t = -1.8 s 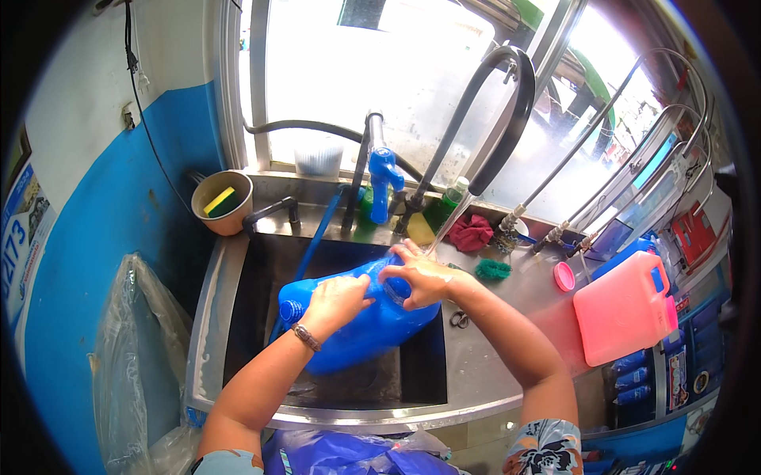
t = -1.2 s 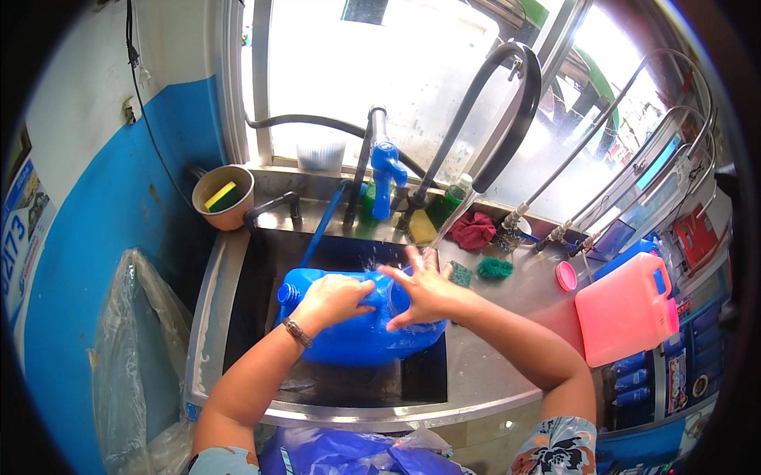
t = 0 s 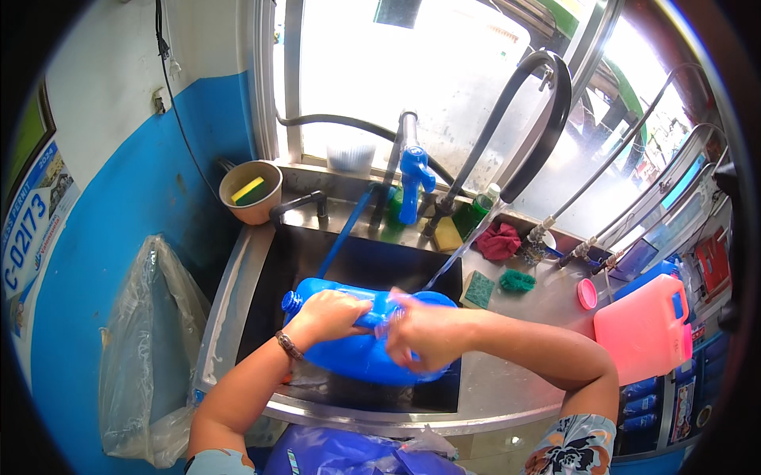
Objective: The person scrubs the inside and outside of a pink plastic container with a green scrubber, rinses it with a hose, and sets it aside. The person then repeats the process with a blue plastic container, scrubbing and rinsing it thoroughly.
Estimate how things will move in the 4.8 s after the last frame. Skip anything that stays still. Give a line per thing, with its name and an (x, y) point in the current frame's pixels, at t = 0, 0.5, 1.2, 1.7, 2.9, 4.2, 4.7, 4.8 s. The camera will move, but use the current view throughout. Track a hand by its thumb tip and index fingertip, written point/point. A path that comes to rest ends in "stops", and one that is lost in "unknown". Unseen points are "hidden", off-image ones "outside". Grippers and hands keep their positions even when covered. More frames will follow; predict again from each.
large blue plastic water jug: (363, 338) (361, 337) (386, 314) (366, 329) (302, 322) stops
round blue screw cap: (411, 331) (402, 349) (433, 266) (427, 273) (428, 300) (414, 289) (426, 296) (424, 295)
translucent round inner lid: hidden hidden hidden (423, 330) (278, 265) stops
green bristle scrub brush: (516, 281) (516, 281) (516, 281) (516, 281) (516, 281) (434, 278) (447, 283) (435, 307)
left hand: (369, 333)/(359, 313) (361, 330)/(354, 308) (405, 303)/(388, 296) (367, 324)/(358, 302) (403, 277)/(436, 283) (399, 269)/(423, 271) (411, 275)/(435, 280) (415, 276)/(438, 281)
right hand: (413, 368)/(413, 360) (439, 383)/(380, 373) (417, 304)/(415, 246) (433, 266)/(410, 234) (508, 292)/(513, 259) (434, 299)/(428, 282) (435, 304)/(441, 284) (428, 330)/(425, 308)

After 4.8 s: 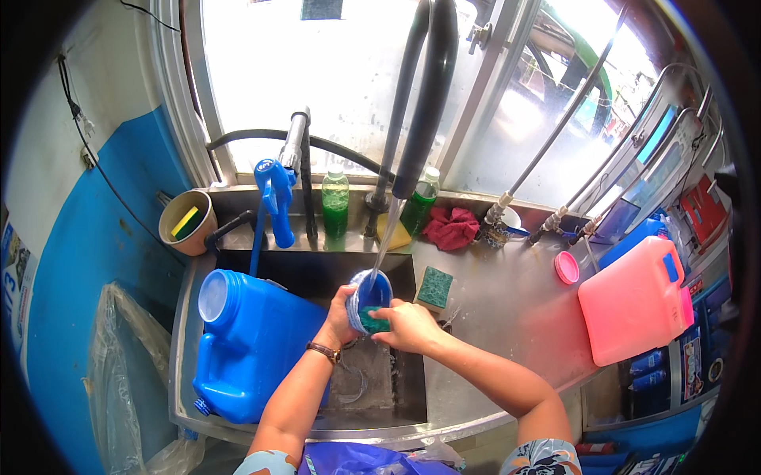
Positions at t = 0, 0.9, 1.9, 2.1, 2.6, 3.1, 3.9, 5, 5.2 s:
round blue screw cap: (370, 303) (373, 302) (351, 305) (360, 310) (350, 310) (357, 309) (364, 300) (357, 307) (356, 313)
green bristle scrub brush: (375, 319) (486, 355) (475, 345) stops
left hand: (356, 285)/(384, 286) (365, 289)/(379, 284) (327, 297)/(337, 292) (337, 304)/(345, 297) (320, 298)/(335, 299) (325, 294)/(341, 292) (360, 290)/(369, 289) (335, 291)/(339, 286) (304, 291)/(309, 283)
right hand: (379, 340)/(374, 317) (443, 336)/(462, 318) (369, 287)/(366, 290) (378, 299)/(376, 290) (366, 293)/(363, 278) (370, 289)/(367, 293) (371, 294)/(366, 282) (374, 297)/(373, 288) (379, 300)/(373, 292)

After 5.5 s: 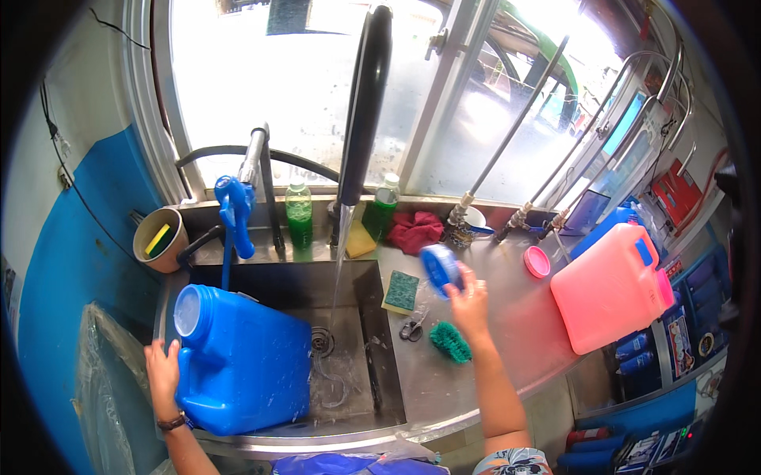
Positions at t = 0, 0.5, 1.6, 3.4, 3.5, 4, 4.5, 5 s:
large blue plastic water jug: (244, 360) (267, 340) (295, 329) (304, 332) (299, 332) (297, 330) (311, 329) (323, 327)
round blue screw cap: (441, 271) (514, 274) stops
translucent round inner lid: (187, 311) (271, 284) (324, 293) (336, 287) (331, 288) (330, 281) (345, 282) (516, 263)
yellow sponge with worn green scouring side: (401, 292) (401, 292) (332, 255) (417, 255) stops
left hand: (174, 344)/(163, 343) (255, 329)/(235, 329) (300, 318)/(274, 310) (308, 318)/(288, 310) (307, 319)/(286, 311) (300, 314)/(282, 304) (320, 316)/(301, 305) (336, 314)/(321, 305)
right hand: (447, 290)/(459, 266) (416, 286)/(435, 265) (335, 252)/(338, 250) (345, 277)/(359, 274) (332, 307)/(347, 300) (319, 301)/(332, 301) (344, 250)/(348, 267) (497, 279)/(509, 263)

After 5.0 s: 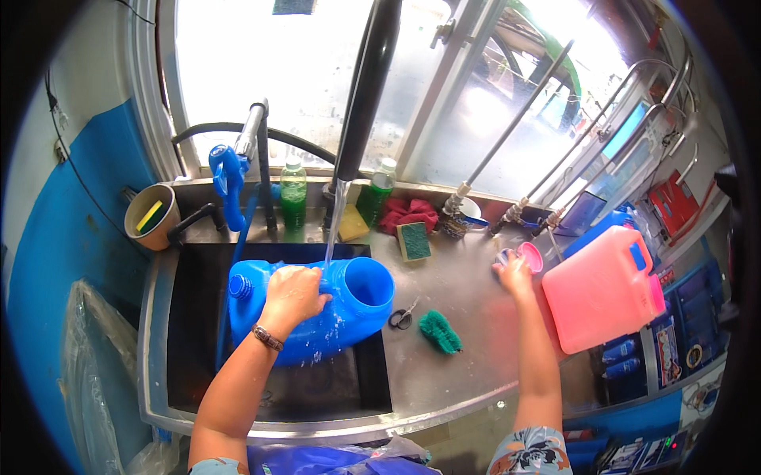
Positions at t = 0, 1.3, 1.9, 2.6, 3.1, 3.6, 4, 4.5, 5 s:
large blue plastic water jug: (312, 311) (274, 324) (258, 331) (278, 326) (276, 323) (298, 334) (349, 340) (394, 351) (373, 347)
translucent round inner lid: (509, 258) (526, 261) stops
green bristle scrub brush: (439, 331) (317, 256) (329, 273) (324, 308) (413, 338) (424, 351) hidden hidden hidden
left hand: (325, 297)/(310, 287) (294, 313)/(272, 303) (280, 317)/(261, 307) (325, 281)/(313, 252) (314, 274)/(311, 249) (305, 307)/(295, 280) (251, 289)/(247, 279) (344, 259)/(335, 253) (303, 251)/(302, 258)
right hand: (489, 272)/(503, 256) (331, 266)/(321, 251) (336, 287)/(335, 262) (323, 320)/(326, 290) (408, 359)/(420, 334) (332, 312)/(348, 286) (430, 351)/(437, 324) (494, 377)/(493, 363) (465, 359)/(456, 355)

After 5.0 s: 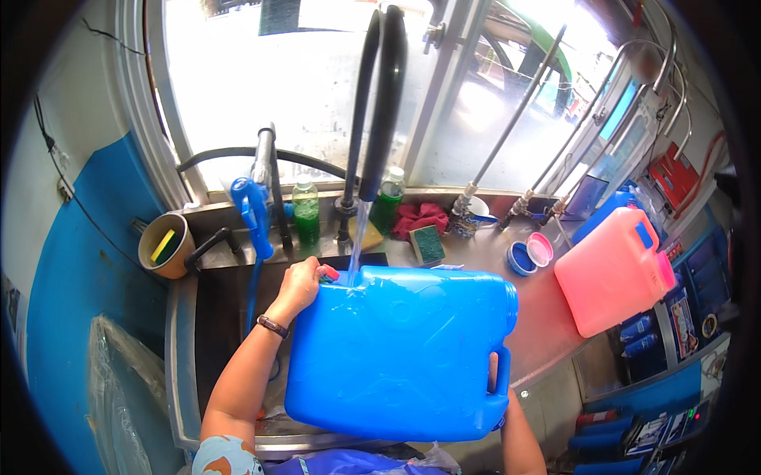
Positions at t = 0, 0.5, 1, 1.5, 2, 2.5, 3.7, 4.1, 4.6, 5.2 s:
large blue plastic water jug: (400, 351) (408, 352) (415, 354) (406, 372) stops
green bristle scrub brush: hidden hidden (557, 295) (458, 253) (446, 258) (439, 256) (428, 255) (373, 255) (368, 258) (365, 255)
yellow sponge with worn green scouring side: (427, 243) (427, 243) (427, 243) (427, 243) (415, 243) (416, 238) (392, 281) (340, 307) (339, 317) (337, 309)
left hand: (322, 266)/(322, 273) (298, 263)/(299, 262) (342, 269)/(354, 277) (368, 269)/(366, 262) (401, 273)/(408, 266) (409, 276)/(413, 262) (386, 268)/(383, 271) (360, 294)/(352, 305) (353, 320)/(363, 316) (357, 306)/(355, 298)
right hand: (488, 354)/(479, 350) (491, 347)/(481, 348) (543, 310)/(555, 277) (459, 274)/(467, 233) (453, 280)/(459, 238) (444, 280)/(452, 237) (430, 279)/(440, 235) (386, 281)/(385, 233) (381, 283)/(375, 234) (380, 278)/(369, 232)

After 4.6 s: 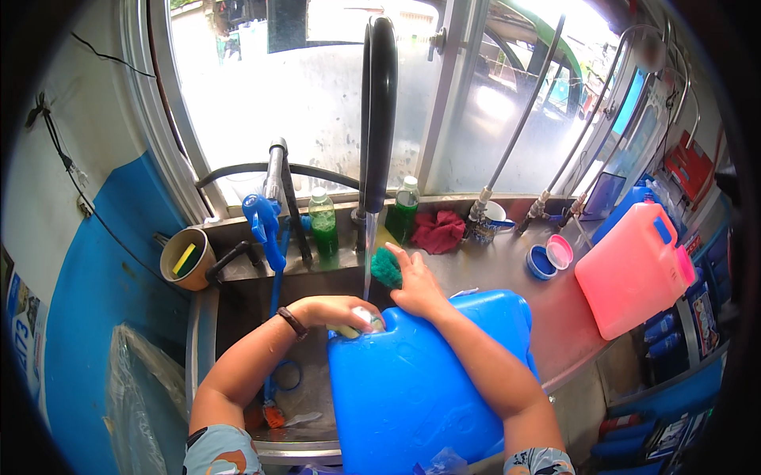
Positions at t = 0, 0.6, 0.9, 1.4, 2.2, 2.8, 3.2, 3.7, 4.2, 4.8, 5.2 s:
green bristle scrub brush: (385, 267) (381, 265) (381, 264) (384, 267) (376, 277) (369, 285) (367, 283) (366, 281) (373, 274) (388, 273) (410, 278)
yellow sponge with worn green scouring side: (354, 325) (353, 318) (364, 312) (320, 287) (258, 248) stops
clear bottle of green dish soap: (322, 222) (322, 222) (322, 222) (322, 222) (322, 222) (322, 222) (322, 222) (322, 222) (322, 222) (322, 217) (348, 257)
left hand: (370, 329)/(381, 325) (374, 314)/(374, 308) (372, 304)/(365, 306) (273, 229)/(265, 222) (350, 308)/(361, 300) (351, 310)/(360, 294) (353, 308)/(356, 295) (353, 307)/(354, 291) (349, 302)/(359, 293) (312, 222)/(330, 220) (338, 248)/(349, 249)
right hand: (398, 292)/(391, 244) (398, 287)/(385, 241) (397, 286)/(383, 239) (396, 288)/(386, 240) (381, 298)/(353, 279) (379, 296)/(354, 280) (375, 297)/(351, 281) (377, 298)/(351, 280) (382, 293)/(363, 272) (399, 288)/(384, 257) (419, 291)/(407, 261)

